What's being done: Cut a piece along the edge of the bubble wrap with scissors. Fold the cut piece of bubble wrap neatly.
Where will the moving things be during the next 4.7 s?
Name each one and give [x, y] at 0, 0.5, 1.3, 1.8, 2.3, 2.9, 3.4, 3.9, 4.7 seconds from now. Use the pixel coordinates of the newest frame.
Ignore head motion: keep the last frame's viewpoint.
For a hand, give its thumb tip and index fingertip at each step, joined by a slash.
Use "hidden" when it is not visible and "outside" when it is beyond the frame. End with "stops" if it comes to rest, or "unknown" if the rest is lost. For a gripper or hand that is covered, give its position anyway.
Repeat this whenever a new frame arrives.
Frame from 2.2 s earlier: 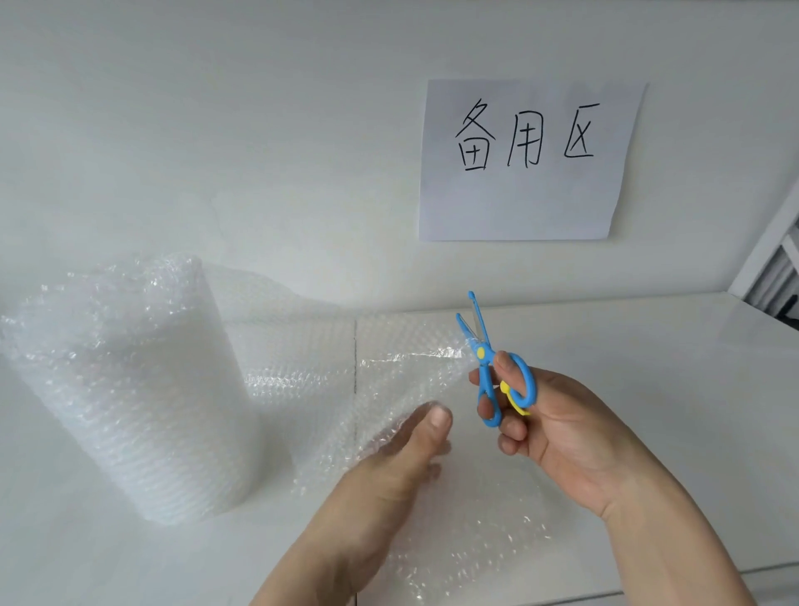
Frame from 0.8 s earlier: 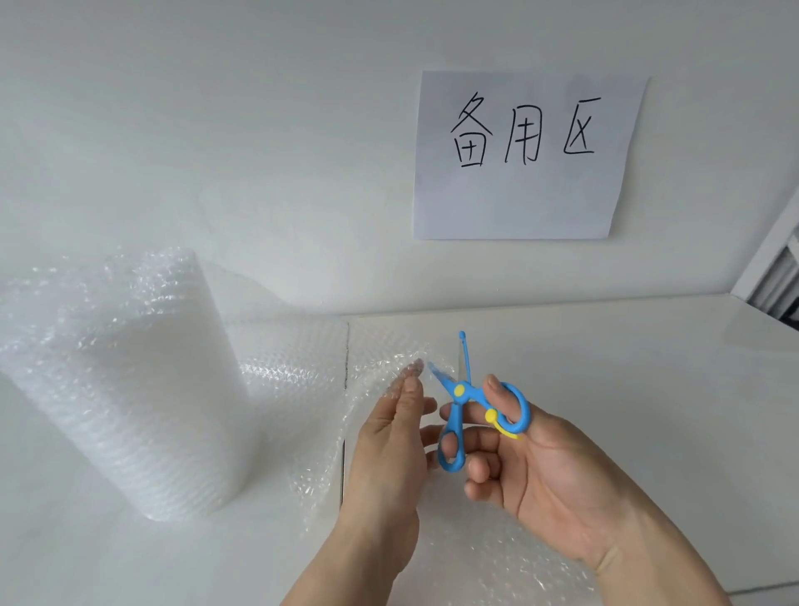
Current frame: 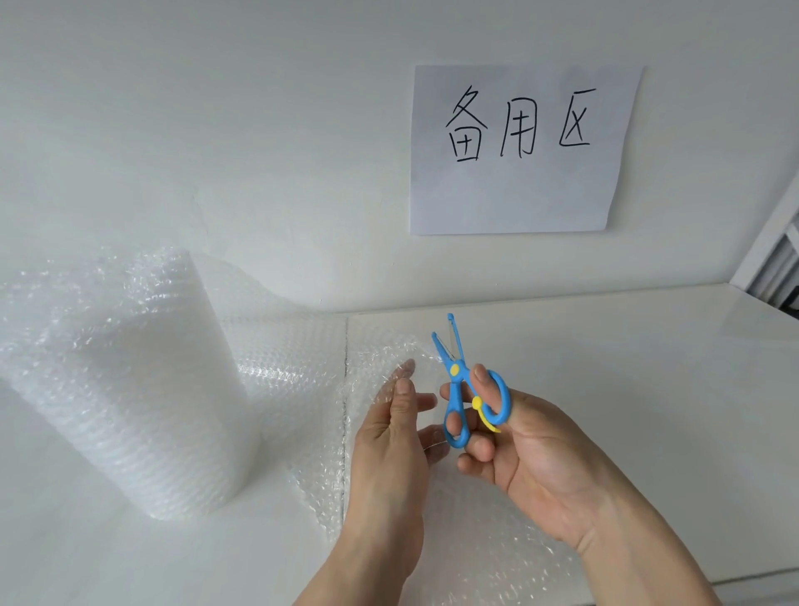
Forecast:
blue and yellow scissors: [459, 377] [444, 376] [438, 370] [453, 400] [538, 416] [577, 417] [577, 412] [574, 414] [578, 419]
roll of bubble wrap: [140, 382] [135, 382] [132, 384] [133, 386] [151, 385] [159, 391] [160, 393] [138, 387] [134, 393]
piece of bubble wrap: [487, 537] [480, 544] [470, 543] [457, 535] [466, 518] [500, 502] [500, 502] [500, 502] [482, 512]
left hand: [407, 373]/[424, 356] [408, 376]/[424, 359] [402, 374]/[423, 372] [384, 372]/[406, 374] [382, 364]/[393, 370] [446, 362]/[431, 367] [453, 366]/[438, 371] [418, 359]/[419, 368] [407, 370]/[411, 385]
right hand: [469, 366]/[434, 393] [449, 373]/[416, 404] [443, 376]/[409, 396] [443, 421]/[462, 427] [529, 429]/[561, 441] [587, 443]/[592, 440] [596, 434]/[592, 422] [599, 419]/[595, 425] [532, 541]/[515, 482]

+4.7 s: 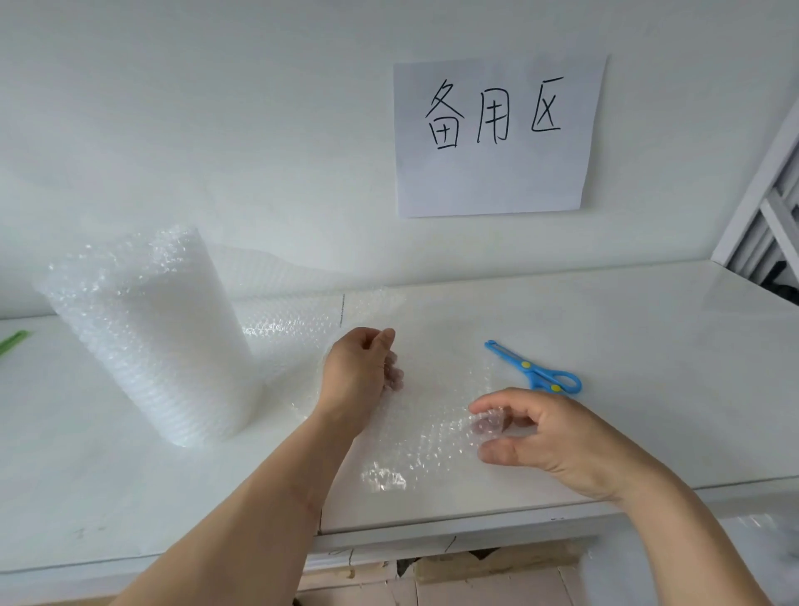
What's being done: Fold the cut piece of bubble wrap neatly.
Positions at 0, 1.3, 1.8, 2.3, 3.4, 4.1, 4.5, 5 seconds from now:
piece of bubble wrap: [431, 431] [448, 446] [459, 401] [441, 408] [433, 408] [426, 406] [437, 410] [443, 406]
left hand: [387, 332]/[391, 345] [419, 478]/[417, 455] [422, 413]/[386, 360] [397, 404]/[390, 359] [421, 410]/[416, 387] [405, 410]/[391, 373] [406, 411]/[392, 375] [408, 407]/[399, 383]
right hand: [474, 457]/[466, 415] [518, 475]/[494, 429] [498, 405]/[498, 424] [486, 389]/[493, 414] [445, 417]/[448, 377] [440, 416]/[459, 380] [459, 416]/[508, 416] [468, 411]/[481, 412]

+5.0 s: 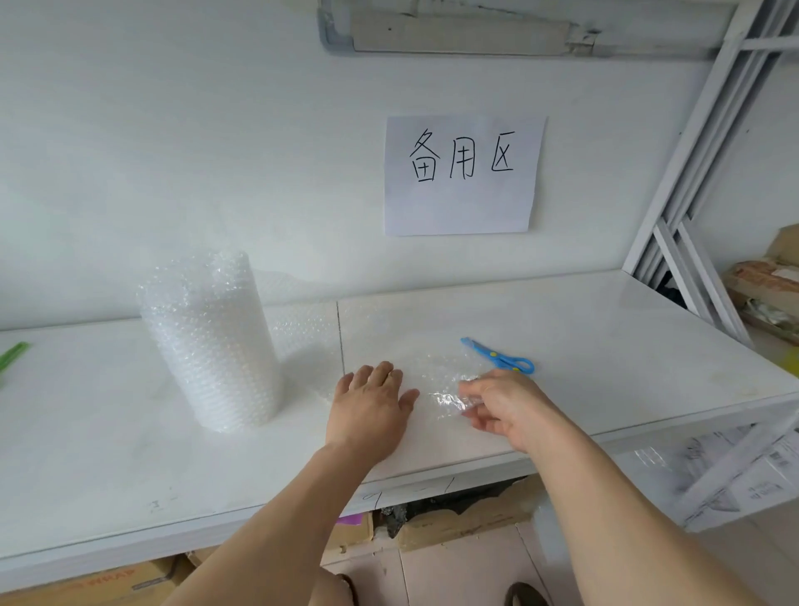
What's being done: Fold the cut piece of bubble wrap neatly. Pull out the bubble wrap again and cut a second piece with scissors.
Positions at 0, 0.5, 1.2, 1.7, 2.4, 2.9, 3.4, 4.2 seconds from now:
roll of bubble wrap: [212, 341] [212, 341] [212, 341] [212, 341] [149, 353] [111, 365] [123, 363] [127, 364]
piece of bubble wrap: [439, 385] [483, 313] [482, 308] [483, 300] stops
left hand: [411, 388]/[399, 372] [453, 311]/[440, 322] [460, 297]/[448, 306] [355, 315]/[355, 317] [273, 349]/[266, 382] [226, 354]/[246, 382] [267, 364]/[288, 377] [270, 362]/[284, 363]
right hand: [457, 388]/[466, 389] [504, 312]/[517, 306] [508, 298]/[521, 288] [384, 327]/[399, 325] [346, 333]/[353, 326] [351, 327]/[357, 313] [374, 318]/[373, 317] [277, 274]/[300, 285]

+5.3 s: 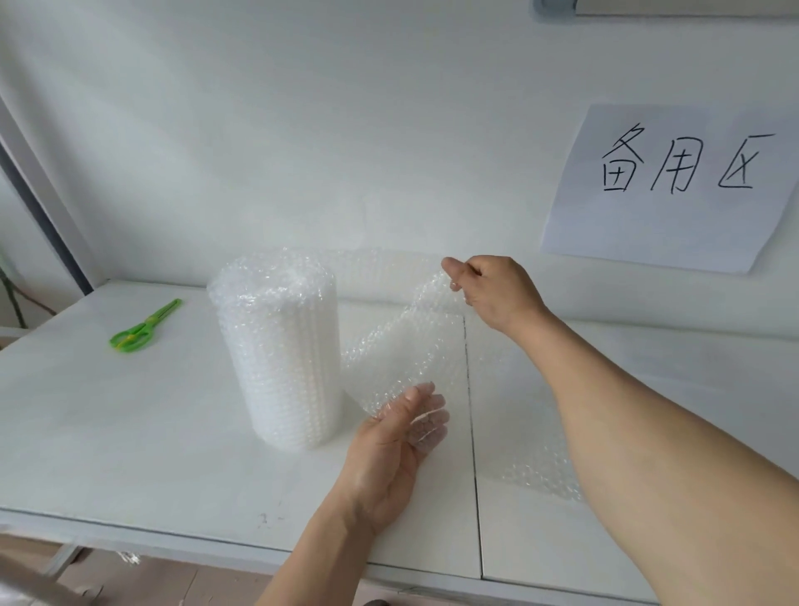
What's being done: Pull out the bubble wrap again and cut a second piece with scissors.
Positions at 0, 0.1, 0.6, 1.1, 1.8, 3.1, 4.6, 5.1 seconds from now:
blue and yellow scissors: [697, 460] [697, 460] [697, 460] [680, 452] [612, 457] [540, 493] [533, 468] [529, 465]
roll of bubble wrap: [281, 349] [280, 348] [288, 359] [288, 361] [292, 360] stops
left hand: [424, 396]/[441, 393] [419, 390]/[435, 388] [441, 381]/[458, 398] [462, 388]/[469, 403] [473, 392]/[475, 405] [494, 405]/[491, 410] [498, 402]/[494, 414] [500, 404]/[495, 415]
right hand: [447, 260]/[462, 295] [451, 268]/[458, 278] [588, 404]/[607, 392] [688, 468]/[680, 460] [602, 465]/[597, 470] [532, 486]/[510, 499] [518, 454]/[501, 473] [509, 463]/[497, 474]

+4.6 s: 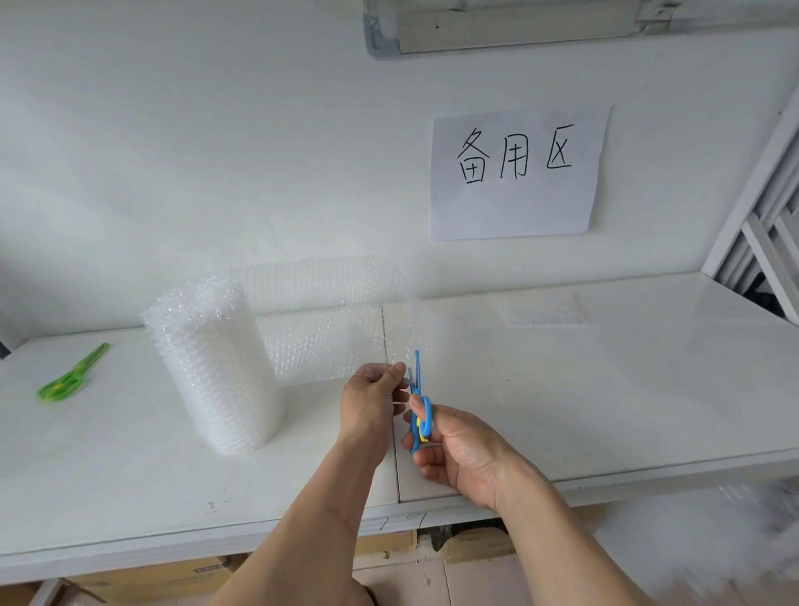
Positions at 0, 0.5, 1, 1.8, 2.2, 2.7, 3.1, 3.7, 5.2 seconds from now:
blue and yellow scissors: [418, 402] [417, 402] [417, 400] [420, 391] [421, 389] [419, 389] [419, 388] [417, 378] [424, 362]
left hand: [402, 365]/[400, 376] [403, 366]/[399, 376] [403, 364]/[399, 376] [405, 362]/[416, 372] [403, 367]/[423, 381] [401, 368]/[424, 381] [401, 369]/[420, 380] [400, 369]/[414, 380] [406, 367]/[413, 383]
right hand: [406, 395]/[402, 416] [402, 404]/[400, 418] [403, 401]/[401, 415] [406, 389]/[403, 409] [408, 387]/[409, 412] [408, 392]/[411, 412] [407, 389]/[410, 408] [407, 377]/[410, 394] [415, 358]/[411, 387]

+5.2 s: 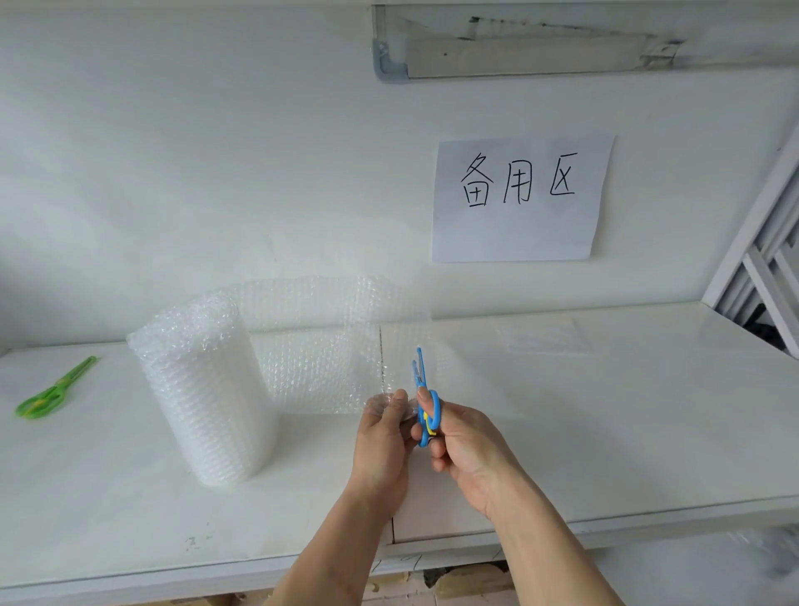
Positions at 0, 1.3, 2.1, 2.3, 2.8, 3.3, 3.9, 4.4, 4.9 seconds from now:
blue and yellow scissors: [424, 394] [427, 400] [437, 396] [433, 396] [433, 383] [435, 372] [438, 360] [443, 349] [442, 341]
left hand: [404, 394]/[411, 411] [404, 387]/[435, 421] [410, 391]/[457, 414] [409, 393]/[450, 410] [409, 395]/[445, 403] [411, 395]/[445, 393] [410, 395]/[444, 390] [410, 398]/[444, 391] [408, 396]/[438, 394]
right hand: [414, 388]/[410, 418] [417, 390]/[411, 418] [423, 390]/[425, 422] [424, 390]/[420, 416] [423, 379]/[424, 405] [425, 368]/[425, 393] [432, 354]/[428, 376] [436, 341]/[430, 363] [435, 332]/[430, 354]

